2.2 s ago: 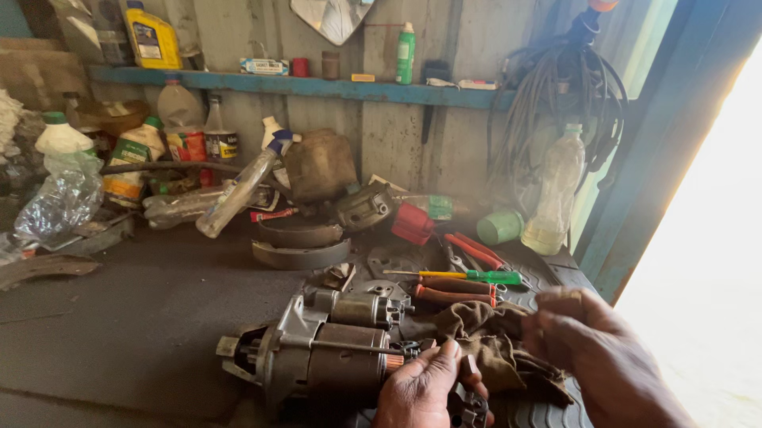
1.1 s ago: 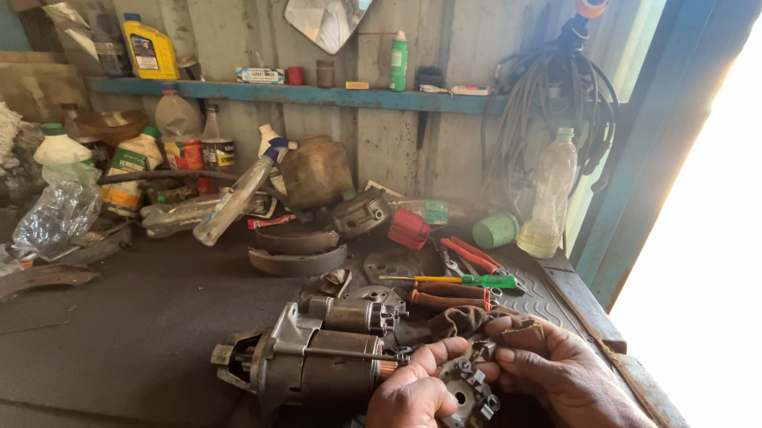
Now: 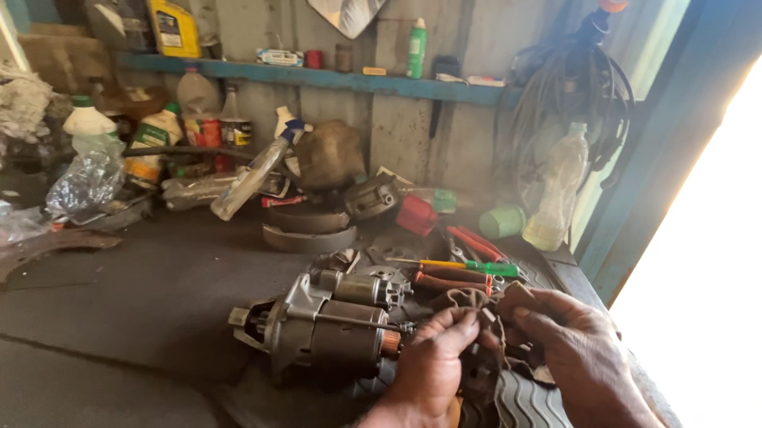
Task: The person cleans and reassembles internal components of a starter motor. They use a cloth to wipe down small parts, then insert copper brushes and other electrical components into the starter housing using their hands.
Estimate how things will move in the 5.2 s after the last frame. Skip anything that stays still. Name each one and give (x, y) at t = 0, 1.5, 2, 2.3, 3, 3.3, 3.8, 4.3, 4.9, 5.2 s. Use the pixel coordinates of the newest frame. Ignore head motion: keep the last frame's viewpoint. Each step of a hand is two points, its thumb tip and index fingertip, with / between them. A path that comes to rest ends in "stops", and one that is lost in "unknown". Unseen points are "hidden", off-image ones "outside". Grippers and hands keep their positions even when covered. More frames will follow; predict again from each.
metal brush holder plate with brushes: (480, 371) (477, 414) (483, 403) (481, 412) (477, 418) (481, 407) (480, 415) (487, 409) (490, 418) (492, 418)
piece of reddish-brown sandpaper: (514, 301) (517, 356) (500, 346) (502, 346) (499, 344) (497, 343) (500, 342) (504, 336) (505, 342) (501, 336)
left hand: (471, 319)/(485, 321) (482, 331)/(500, 340) (480, 325)/(503, 336) (474, 329)/(496, 332) (480, 322)/(506, 337) (477, 324)/(505, 330) (482, 328)/(511, 336) (482, 330)/(498, 355) (491, 330)/(518, 347) (485, 330)/(509, 328)
right hand: (520, 308)/(508, 301) (534, 333)/(513, 320) (507, 325)/(497, 324) (511, 328)/(499, 331) (506, 322)/(491, 323) (506, 322)/(493, 323) (508, 325)/(497, 326) (508, 320)/(497, 323) (510, 318)/(502, 325) (512, 325)/(504, 327)

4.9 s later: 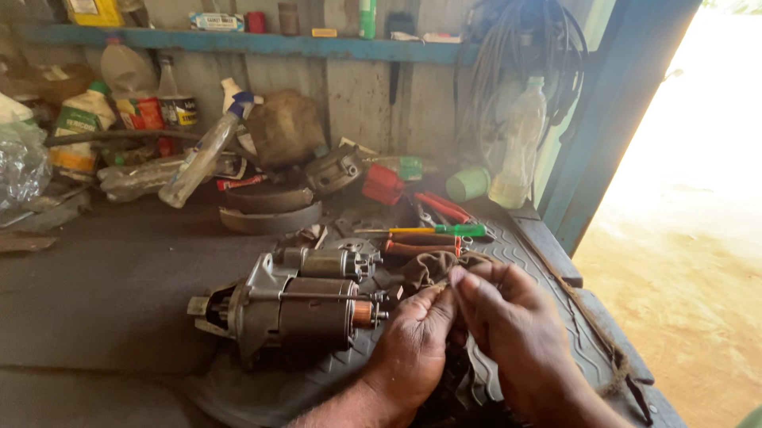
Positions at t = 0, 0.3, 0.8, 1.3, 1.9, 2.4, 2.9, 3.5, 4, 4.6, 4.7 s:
metal brush holder plate with brushes: (452, 374) (455, 375) (456, 378) (446, 370) (446, 370) (449, 359) (455, 355) (450, 361) stops
piece of reddish-brown sandpaper: (466, 300) (462, 294) (463, 305) (469, 303) (455, 307) (502, 294) (475, 293) (475, 296) (460, 303) (453, 302) (457, 295)
left hand: (451, 289)/(479, 303) (445, 290)/(470, 285) (440, 286)/(458, 295) (439, 285)/(467, 299) (437, 284)/(464, 290) (441, 291)/(458, 309) (454, 300)/(461, 305) (445, 296)/(454, 314) (443, 303)/(456, 313) (436, 305)/(451, 314) (441, 308)/(455, 316)
right hand: (470, 276)/(463, 284) (472, 282)/(466, 286) (470, 284)/(463, 292) (480, 281)/(469, 288) (464, 290)/(457, 298) (513, 278)/(503, 276) (479, 292)/(466, 276) (481, 290)/(468, 280) (468, 308)/(463, 295) (463, 302)/(450, 298) (461, 294)/(454, 290)

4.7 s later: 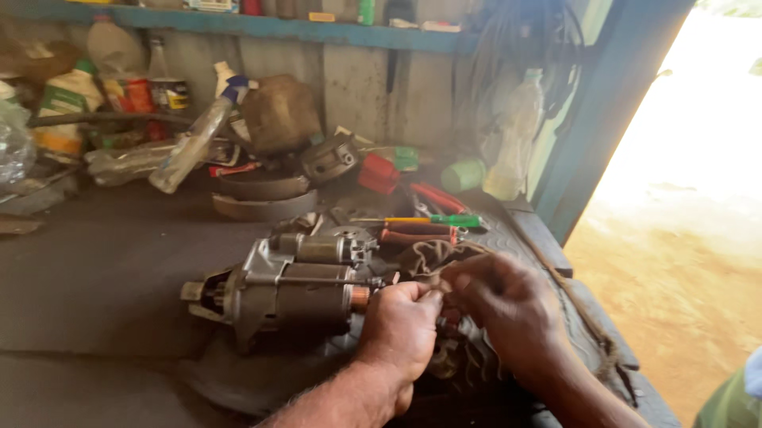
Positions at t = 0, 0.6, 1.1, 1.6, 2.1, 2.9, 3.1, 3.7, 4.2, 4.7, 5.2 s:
metal brush holder plate with brushes: (446, 351) (444, 348) (450, 344) (451, 341) (445, 339) (444, 345) (441, 349) (442, 346) (457, 336) (453, 350) (452, 355)
piece of reddish-brown sandpaper: (456, 283) (458, 279) (492, 288) (496, 284) (474, 285) (472, 280) (453, 287) (458, 281) (489, 280) (462, 292) (451, 291)
left hand: (439, 296)/(453, 305) (434, 297)/(447, 306) (442, 291)/(456, 284) (444, 287)/(456, 292) (438, 285)/(444, 286) (436, 293)/(436, 288) (440, 292)/(439, 290) (441, 292)/(444, 289) (459, 303)/(459, 294) (465, 304)/(448, 265) (443, 305)/(442, 281)
right hand: (460, 282)/(453, 278) (470, 282)/(464, 278) (498, 267)/(486, 276) (507, 267)/(494, 265) (482, 269)/(468, 264) (482, 265)/(466, 266) (464, 277)/(454, 275) (468, 272)/(460, 271) (496, 262)/(490, 263) (469, 285)/(458, 281) (454, 286)/(447, 284)

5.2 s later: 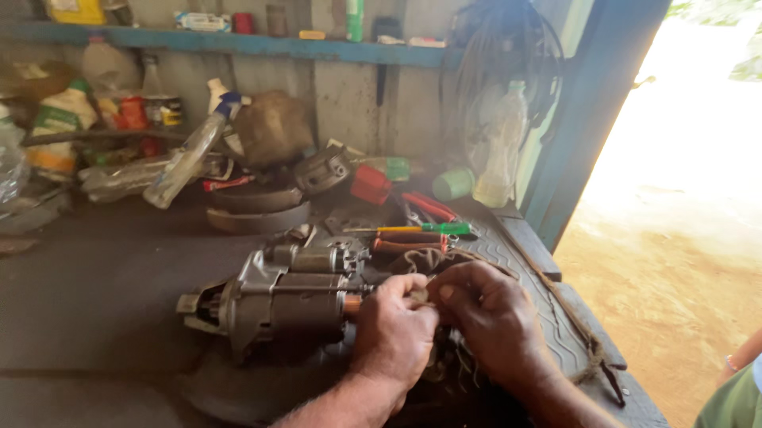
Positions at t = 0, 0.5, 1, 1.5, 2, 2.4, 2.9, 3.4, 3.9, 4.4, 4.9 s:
metal brush holder plate with brushes: (443, 357) (440, 355) (443, 360) (434, 353) (434, 362) (433, 360) (451, 302) hidden hidden hidden hidden
piece of reddish-brown sandpaper: (441, 295) (447, 295) (443, 304) (463, 292) (462, 291) (461, 293) (480, 285) (472, 322) (473, 316) (496, 288) (469, 292)
left hand: (433, 309)/(432, 285) (438, 313)/(426, 287) (438, 314)/(425, 289) (441, 309)/(429, 290) (438, 314)/(425, 300) (441, 307)/(426, 299) (456, 306)/(446, 271) (449, 308)/(467, 251) (460, 303)/(457, 273) (454, 307)/(445, 304) (456, 318)/(444, 324)
right hand: (443, 289)/(436, 287) (449, 285)/(445, 285) (451, 303)/(449, 301) (468, 272)/(456, 275) (456, 281)/(459, 282) (460, 273)/(456, 276) (489, 267)/(475, 270) (464, 284)/(451, 311) (467, 285)/(457, 301) (500, 269)/(481, 263) (470, 283)/(476, 282)

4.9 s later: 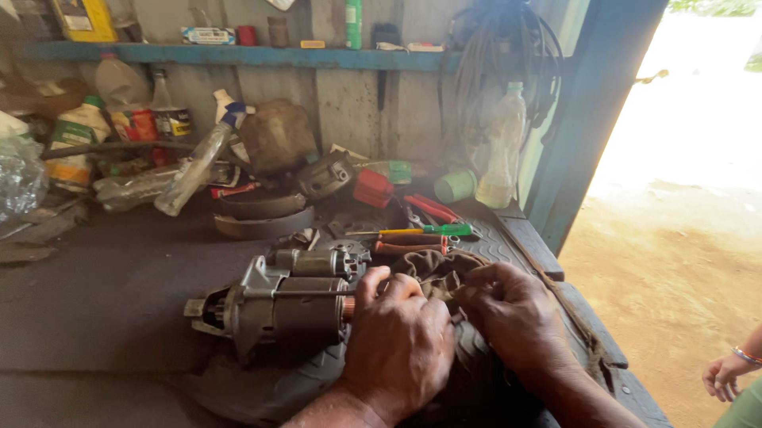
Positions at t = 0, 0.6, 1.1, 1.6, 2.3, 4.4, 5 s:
piece of reddish-brown sandpaper: (466, 300) (499, 309) (471, 321) (464, 326) (491, 304) hidden (529, 327)
left hand: (450, 325)/(439, 332) (454, 345)/(443, 347) (445, 345)/(442, 351) (445, 344)/(441, 347) (446, 332)/(439, 340) (469, 347)/(471, 345) (455, 344)/(442, 343)
right hand: (467, 290)/(472, 289) (499, 282)/(492, 281) (466, 313)/(477, 313) (461, 324)/(473, 309) (491, 298)/(504, 301) (434, 221)/(412, 205) (546, 299)/(544, 291)

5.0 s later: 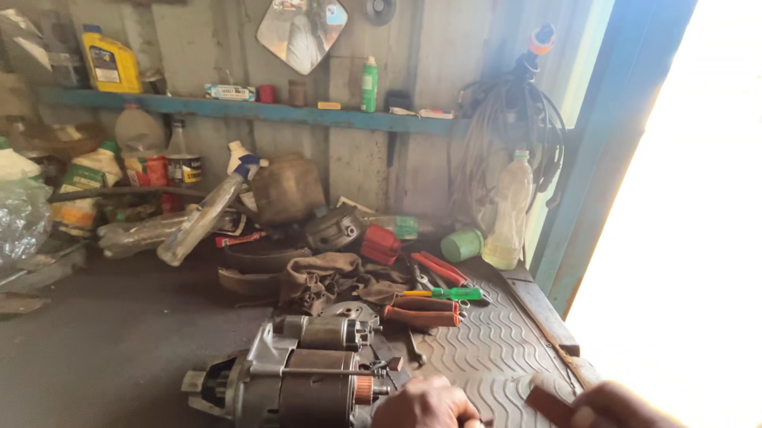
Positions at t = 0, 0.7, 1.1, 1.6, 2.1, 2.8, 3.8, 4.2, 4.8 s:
piece of reddish-brown sandpaper: (549, 404) (582, 400) (516, 424) (516, 409) (503, 412) (507, 414) (493, 423) (514, 395) (516, 370)
right hand: (566, 374)/(563, 365) (589, 385)/(586, 366) (516, 402)/(510, 389) (503, 394)/(506, 405) (494, 393)/(503, 402) (490, 391)/(495, 404) (491, 396)/(491, 396) (517, 372)/(509, 366) (521, 367)/(517, 376)

